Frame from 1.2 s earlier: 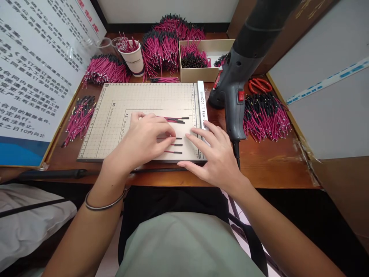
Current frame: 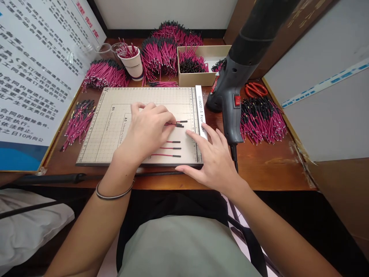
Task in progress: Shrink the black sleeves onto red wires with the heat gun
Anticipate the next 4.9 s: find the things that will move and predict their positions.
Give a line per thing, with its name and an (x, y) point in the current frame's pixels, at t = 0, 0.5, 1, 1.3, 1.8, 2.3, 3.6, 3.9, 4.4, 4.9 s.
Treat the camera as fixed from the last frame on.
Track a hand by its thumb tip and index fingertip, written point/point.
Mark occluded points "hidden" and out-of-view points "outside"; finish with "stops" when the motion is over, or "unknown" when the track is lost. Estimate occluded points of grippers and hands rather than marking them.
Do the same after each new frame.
red wire with black sleeve: (176, 126) (176, 131) (173, 136) stops
left hand: (172, 123)/(173, 128) (173, 127)/(171, 134) (170, 134)/(167, 139) (171, 135)/(169, 139) (171, 135)/(169, 139) (170, 135)/(168, 139) (169, 129)/(168, 134) stops
right hand: (176, 163)/(187, 132) (174, 168)/(185, 136) (178, 164)/(181, 139) (178, 164)/(181, 139) (178, 163)/(182, 141) (177, 163)/(185, 139) (169, 165)/(180, 135) (170, 164)/(179, 135) (172, 160)/(180, 134) (173, 158)/(183, 134)

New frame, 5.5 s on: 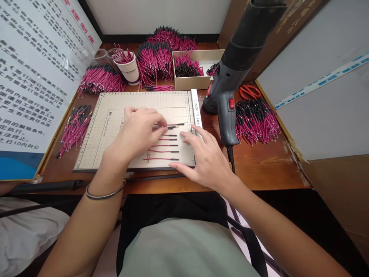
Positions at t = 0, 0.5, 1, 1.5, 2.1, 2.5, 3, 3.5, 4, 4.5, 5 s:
left hand: (165, 127)/(163, 131) (164, 122)/(163, 128) (165, 123)/(163, 130) (169, 128)/(167, 133) (168, 128)/(167, 132) (168, 128)/(167, 133) (169, 128)/(167, 133) (168, 129)/(168, 133) (168, 129)/(167, 132) (169, 119)/(169, 123) (166, 124)/(166, 129)
right hand: (170, 163)/(179, 137) (170, 163)/(179, 138) (168, 165)/(179, 137) (167, 164)/(177, 134) (166, 165)/(177, 135) (166, 164)/(177, 134) (169, 162)/(178, 136) (167, 163)/(177, 134) (169, 160)/(179, 136) (169, 160)/(180, 136) (166, 156)/(178, 130)

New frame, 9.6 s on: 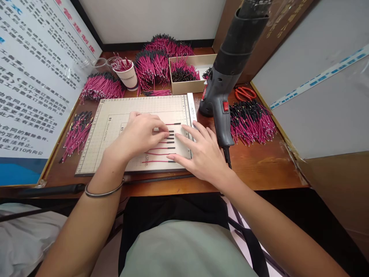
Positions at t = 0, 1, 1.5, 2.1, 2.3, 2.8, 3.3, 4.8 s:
red wire with black sleeve: (171, 124) (173, 126) (168, 127) (169, 128) (169, 128) (168, 127) (169, 128) (159, 127)
left hand: (166, 132)/(165, 138) (170, 124)/(170, 128) (165, 125)/(165, 130) (168, 125)/(166, 130) (167, 125)/(167, 130) (166, 125)/(165, 130) (166, 125)/(166, 130) (139, 138)/(142, 142)
right hand: (165, 157)/(173, 136) (170, 141)/(178, 125) (168, 143)/(173, 129) stops

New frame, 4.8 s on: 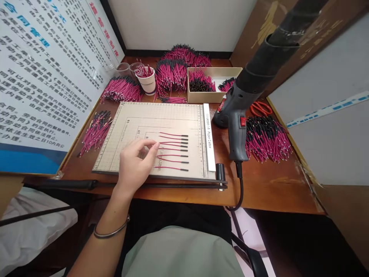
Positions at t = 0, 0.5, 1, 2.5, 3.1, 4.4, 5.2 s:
red wire with black sleeve: (175, 135) (175, 135) (175, 135) (175, 135) (184, 136) stops
left hand: (156, 144)/(157, 148) (162, 142)/(163, 145) (179, 139)/(180, 141) (179, 141)/(180, 144) (180, 134)/(182, 136) stops

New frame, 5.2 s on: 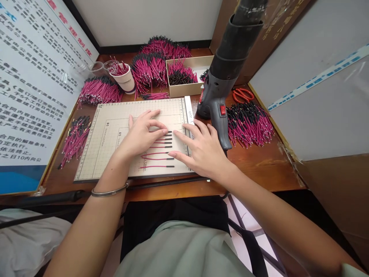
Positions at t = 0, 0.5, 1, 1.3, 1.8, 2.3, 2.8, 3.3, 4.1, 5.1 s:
left hand: (166, 130)/(166, 133) (144, 134)/(147, 134) (153, 144)/(154, 146) (162, 148)/(165, 151) (164, 150)/(166, 154) (165, 150)/(166, 155) (163, 149)/(166, 154) (163, 150)/(166, 154) (164, 151)/(166, 156) (160, 151)/(162, 155)
right hand: (167, 152)/(172, 133) (204, 149)/(212, 124) (182, 163)/(185, 142) (166, 175)/(173, 153) stops

